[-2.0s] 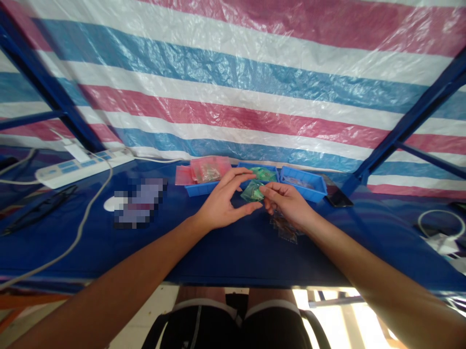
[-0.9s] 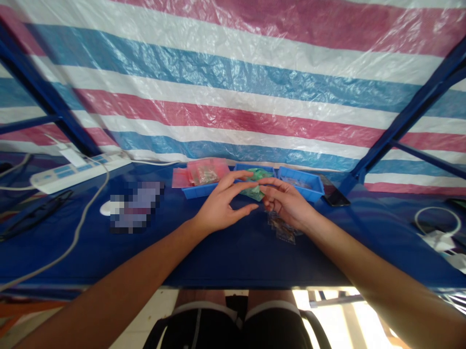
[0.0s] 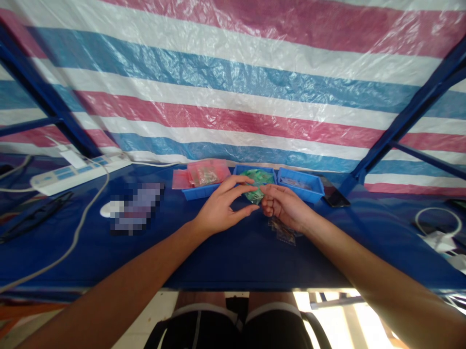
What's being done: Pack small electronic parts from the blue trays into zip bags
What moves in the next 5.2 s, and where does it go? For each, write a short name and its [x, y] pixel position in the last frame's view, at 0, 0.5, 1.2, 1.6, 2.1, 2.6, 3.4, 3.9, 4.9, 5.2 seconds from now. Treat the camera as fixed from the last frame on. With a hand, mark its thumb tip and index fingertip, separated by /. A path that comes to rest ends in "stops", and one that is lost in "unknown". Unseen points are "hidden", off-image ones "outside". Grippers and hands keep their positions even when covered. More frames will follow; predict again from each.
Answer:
green zip bag of parts: [254, 195] [252, 199] [250, 200] [249, 200] [248, 203] [247, 199] [254, 194] [254, 190] [256, 197] [249, 188]
left hand: [256, 208]/[259, 191] [248, 205]/[255, 195] [248, 207]/[253, 198] [249, 207]/[253, 199] [250, 209]/[254, 200] [251, 206]/[257, 191] [248, 199]/[256, 193] [252, 202]/[255, 179] [252, 203]/[258, 195] [248, 196]/[251, 186]
right hand: [262, 187]/[263, 195] [260, 188]/[261, 201] [256, 191]/[257, 207] [257, 192]/[257, 208] [254, 196]/[257, 210] [254, 198]/[255, 198] [261, 188]/[259, 190] [260, 192]/[259, 188] [260, 188]/[266, 202] [259, 191]/[255, 193]

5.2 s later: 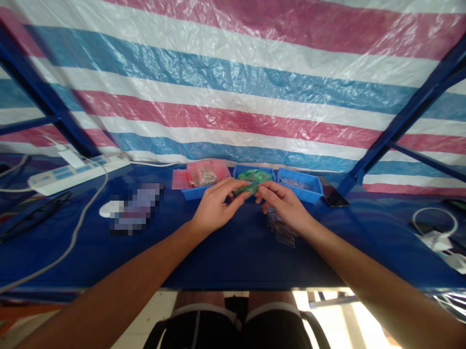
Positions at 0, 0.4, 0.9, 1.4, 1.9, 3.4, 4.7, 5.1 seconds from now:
green zip bag of parts: [250, 188] [250, 189] [249, 193] [250, 189] [249, 189] [254, 188] [251, 190] [263, 178]
left hand: [249, 197]/[251, 187] [250, 204]/[252, 178] [242, 196]/[249, 184] [247, 203]/[253, 183] [241, 195]/[249, 184] [243, 196]/[251, 188] [237, 194]/[249, 187] [245, 198]/[249, 192]
right hand: [259, 191]/[256, 193] [255, 197]/[257, 202] [257, 189]/[258, 186] [257, 193]/[255, 178] [257, 192]/[254, 191] [265, 185]/[257, 186] [265, 188]/[257, 188] [271, 182]/[270, 183]

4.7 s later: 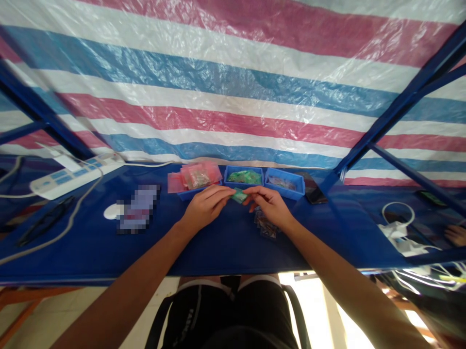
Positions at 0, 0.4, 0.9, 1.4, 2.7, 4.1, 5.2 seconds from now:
green zip bag of parts: [239, 196] [249, 185] [275, 176] hidden hidden hidden hidden
small clear zip bag of parts: hidden hidden [267, 228] [259, 223] [243, 194] stops
left hand: [226, 199]/[236, 193] [233, 203]/[237, 197] [256, 239]/[269, 223] [252, 226]/[257, 222] [240, 202]/[245, 193] [236, 200]/[243, 189] [239, 202]/[241, 183]
right hand: [250, 195]/[244, 193] [255, 189]/[256, 189] [277, 173]/[274, 170] [252, 184]/[246, 175] [251, 195]/[248, 188] [246, 202]/[245, 194] [250, 197]/[250, 193]

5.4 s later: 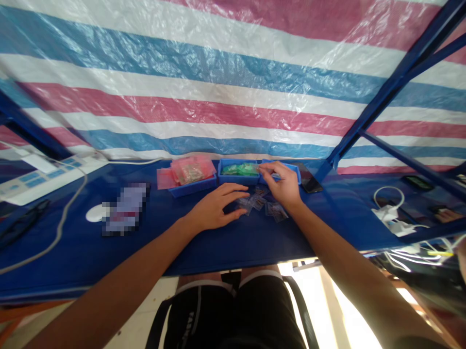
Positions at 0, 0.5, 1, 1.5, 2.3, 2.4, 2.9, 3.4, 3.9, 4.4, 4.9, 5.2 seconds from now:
small clear zip bag of parts: [245, 205] [243, 205] [244, 207] [236, 192] [237, 190] [237, 189] [238, 195] [237, 191] [239, 188] [243, 182] stops
left hand: [244, 213]/[251, 196] [242, 207]/[248, 204] [236, 210]/[242, 209] [235, 197]/[239, 182] [233, 194]/[235, 191] [234, 194]/[236, 186] [234, 197]/[241, 190] [234, 195]/[236, 181] [235, 195]/[238, 190] [236, 195]/[239, 178] [236, 195]/[239, 182] [239, 199]/[238, 176]
right hand: [263, 172]/[259, 169] [269, 169]/[269, 169] [253, 185]/[250, 185] [240, 198]/[240, 191] [241, 194]/[240, 188] [241, 193]/[240, 189] [239, 194]/[243, 196] [241, 195]/[240, 191] [242, 190]/[240, 187] [248, 182]/[249, 182] [241, 191]/[241, 183] [250, 183]/[248, 182]

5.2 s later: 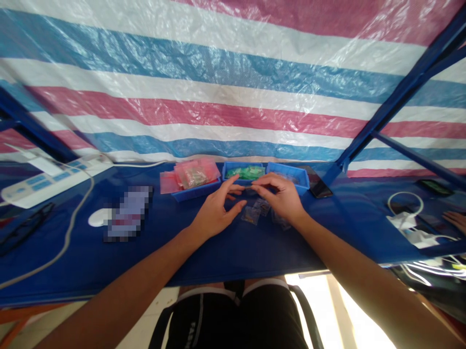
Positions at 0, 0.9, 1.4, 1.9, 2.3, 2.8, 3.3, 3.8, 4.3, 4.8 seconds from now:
small clear zip bag of parts: [250, 216] [251, 211] [238, 196] [241, 190] [246, 192] [240, 193] [247, 199] [242, 186] stops
left hand: [245, 205]/[244, 179] [241, 209]/[255, 207] [235, 193]/[243, 188] [239, 196]/[236, 180] [242, 202]/[248, 196] [240, 201]/[241, 181] [240, 201]/[248, 199] [239, 197]/[238, 183] [243, 202]/[247, 195] [241, 200]/[242, 182]
right hand: [257, 187]/[254, 186] [263, 185]/[259, 182] [240, 202]/[241, 193] [243, 198]/[246, 188] [250, 189]/[245, 189] [244, 199]/[242, 193] [248, 192]/[248, 194] [243, 200]/[245, 197] [247, 194]/[246, 186] [247, 196]/[247, 194]

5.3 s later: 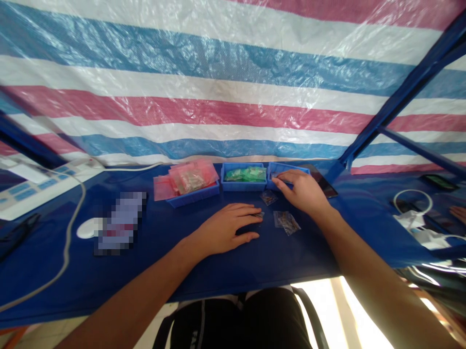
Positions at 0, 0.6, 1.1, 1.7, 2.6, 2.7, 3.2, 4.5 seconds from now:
small clear zip bag of parts: [256, 214] [241, 204] [239, 204] [252, 190] [244, 197] [244, 197] [242, 205] [244, 195]
left hand: [256, 236]/[266, 223] [239, 212]/[246, 198] [238, 209]/[243, 184] [243, 206]/[246, 194] [240, 205]/[236, 178] [240, 204]/[236, 179] [245, 206]/[241, 190] [243, 205]/[236, 190]
right hand: [277, 181]/[275, 181] [246, 213]/[242, 194] [244, 209]/[241, 201] [258, 191]/[259, 189] [247, 205]/[245, 192] [248, 204]/[246, 193] [245, 212]/[243, 201] [259, 190]/[250, 183]

